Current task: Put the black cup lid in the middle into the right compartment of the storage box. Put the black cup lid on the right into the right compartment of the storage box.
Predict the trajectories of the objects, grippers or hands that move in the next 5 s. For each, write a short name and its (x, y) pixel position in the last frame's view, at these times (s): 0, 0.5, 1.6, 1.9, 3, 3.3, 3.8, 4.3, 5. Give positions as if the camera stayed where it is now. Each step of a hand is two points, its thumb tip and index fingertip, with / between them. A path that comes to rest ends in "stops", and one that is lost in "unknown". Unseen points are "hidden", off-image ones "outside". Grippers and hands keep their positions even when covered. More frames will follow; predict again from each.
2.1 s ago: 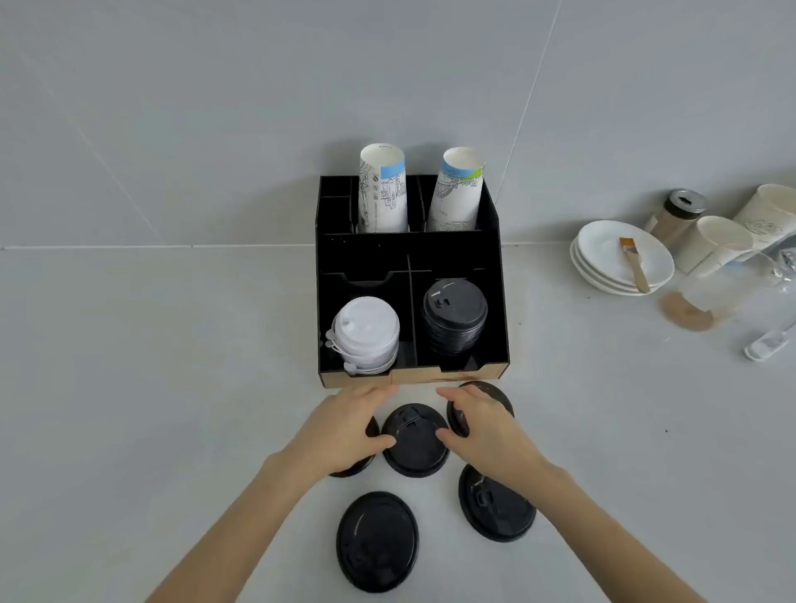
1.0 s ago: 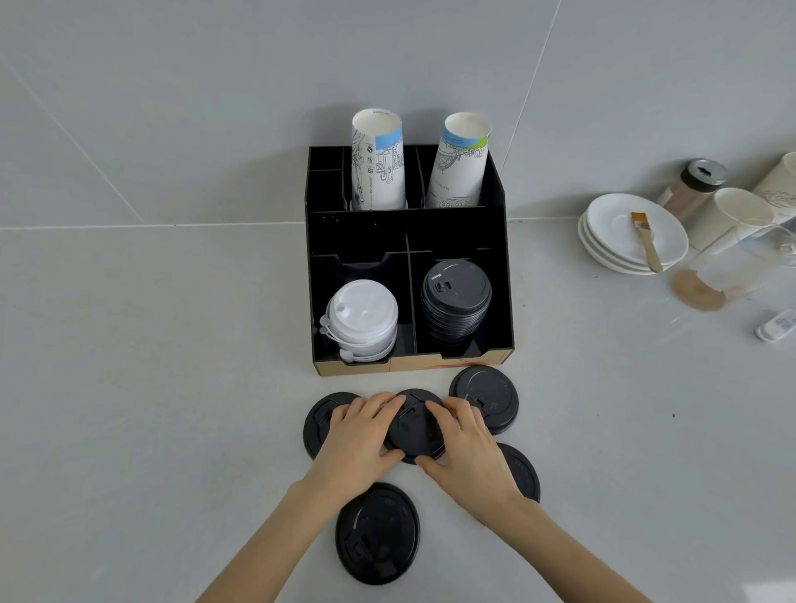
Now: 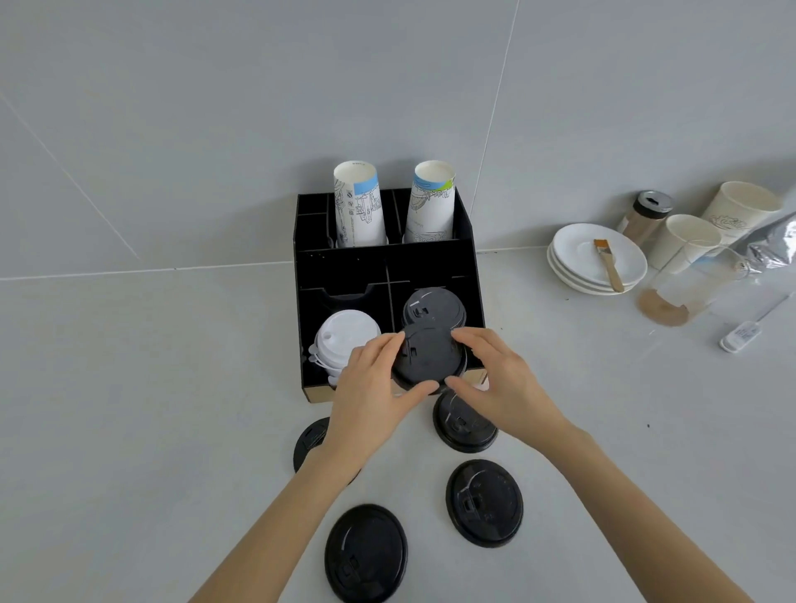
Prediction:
black cup lid: (429, 356) (437, 307) (436, 309) (436, 309) (436, 309) (436, 309) hidden hidden hidden
black cup lid: (465, 420) (465, 420) (465, 420) (465, 420) (460, 402) (456, 360) (442, 300) (436, 306) (436, 308)
left hand: (435, 375)/(405, 322) (433, 329)/(409, 290) (434, 345)/(416, 307) (450, 394)/(438, 356) (459, 419)/(440, 369) (455, 379)/(435, 330) (438, 320)/(417, 282) (432, 324)/(412, 289) (438, 373)/(426, 331)
right hand: (448, 371)/(450, 324) (461, 319)/(453, 282) (471, 336)/(469, 300) (502, 383)/(495, 350) (474, 422)/(475, 375) (472, 385)/(474, 342) (456, 321)/(455, 286) (447, 325)/(450, 293) (486, 389)/(489, 343)

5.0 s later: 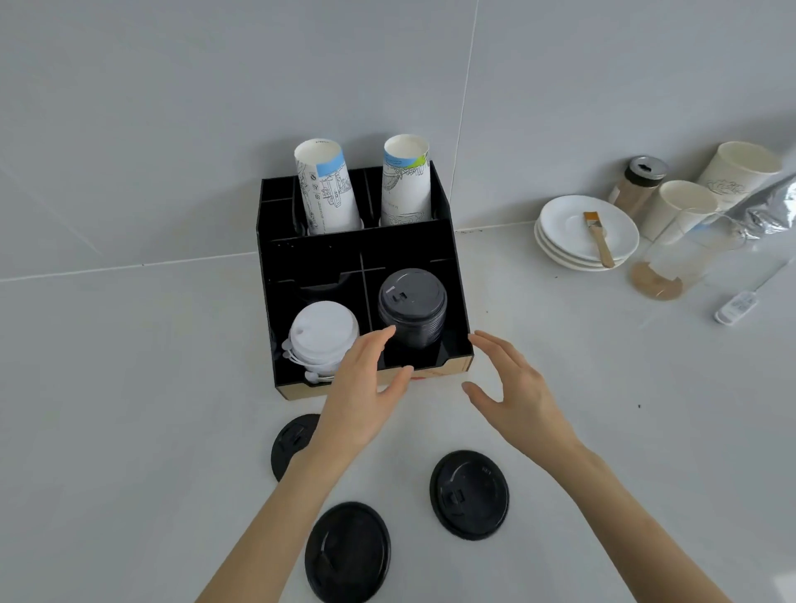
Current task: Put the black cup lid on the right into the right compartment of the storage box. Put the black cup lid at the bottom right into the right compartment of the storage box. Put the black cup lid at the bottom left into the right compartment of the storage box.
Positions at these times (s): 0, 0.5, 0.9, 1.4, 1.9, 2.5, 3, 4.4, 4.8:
black cup lid: (469, 495) (469, 495) (468, 487) (453, 433) (430, 337) (411, 290) stops
black cup lid: (300, 446) (300, 446) (300, 446) (300, 446) (300, 446) (300, 446) (300, 446) (300, 446) (311, 458)
left hand: (413, 366)/(399, 322) (455, 501)/(442, 435) (458, 509)/(449, 442) (447, 450)/(432, 386) (422, 361)/(400, 306) (409, 309)/(384, 271) (414, 314)/(389, 275) (287, 453)/(275, 413) (300, 475)/(282, 429)
right hand: (465, 381)/(467, 331) (490, 512)/(489, 439) (486, 508)/(481, 444) (474, 457)/(468, 400) (449, 361)/(443, 319) (421, 308)/(423, 266) (427, 313)/(430, 273) (330, 452)/(328, 407) (309, 475)/(315, 412)

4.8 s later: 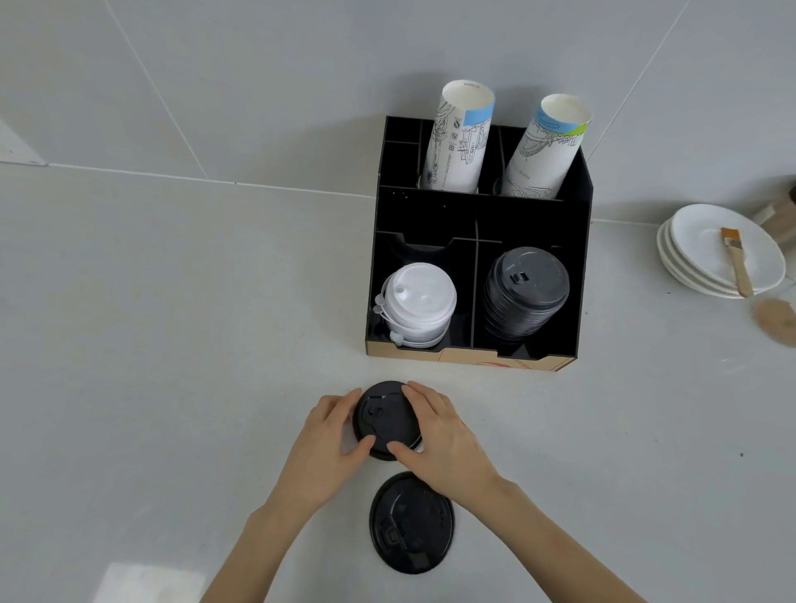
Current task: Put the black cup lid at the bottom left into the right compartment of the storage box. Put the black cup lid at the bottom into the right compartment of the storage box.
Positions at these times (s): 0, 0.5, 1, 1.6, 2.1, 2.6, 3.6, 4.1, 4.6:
black cup lid: (387, 419) (400, 418) (446, 378) (538, 306) (536, 274) (538, 275) (539, 281) stops
black cup lid: (412, 522) (412, 522) (412, 522) (412, 522) (412, 522) (412, 522) (412, 522) (412, 519) (427, 501)
left hand: (376, 434)/(363, 383) (398, 447)/(382, 379) (443, 407)/(424, 339) (539, 330)/(509, 266) (534, 298)/(504, 247) (529, 302)/(503, 245) (415, 498)/(397, 428) (422, 594)/(397, 483) (429, 542)/(411, 463)
right hand: (387, 437)/(400, 375) (403, 443)/(406, 376) (454, 407)/(460, 340) (554, 330)/(558, 271) (551, 297)/(549, 245) (545, 301)/(550, 246) (460, 498)/(454, 427) (434, 557)/(425, 483) (452, 541)/(449, 471)

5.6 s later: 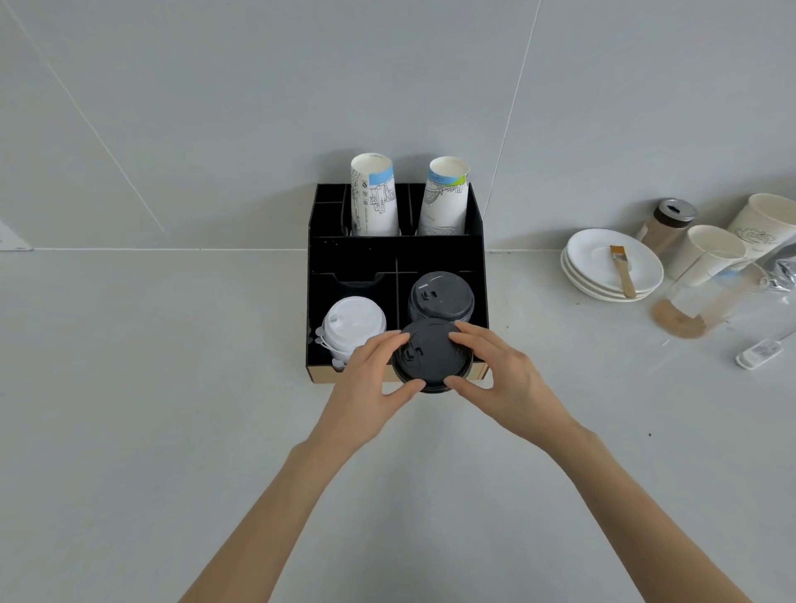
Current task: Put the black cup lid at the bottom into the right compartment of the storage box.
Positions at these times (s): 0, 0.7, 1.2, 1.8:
black cup lid: (432, 353) (444, 298) stops
left hand: (423, 372)/(411, 325) (437, 311)/(425, 273) stops
right hand: (447, 373)/(448, 327) (457, 308)/(459, 270) (454, 313)/(457, 277) (446, 315)/(455, 278)

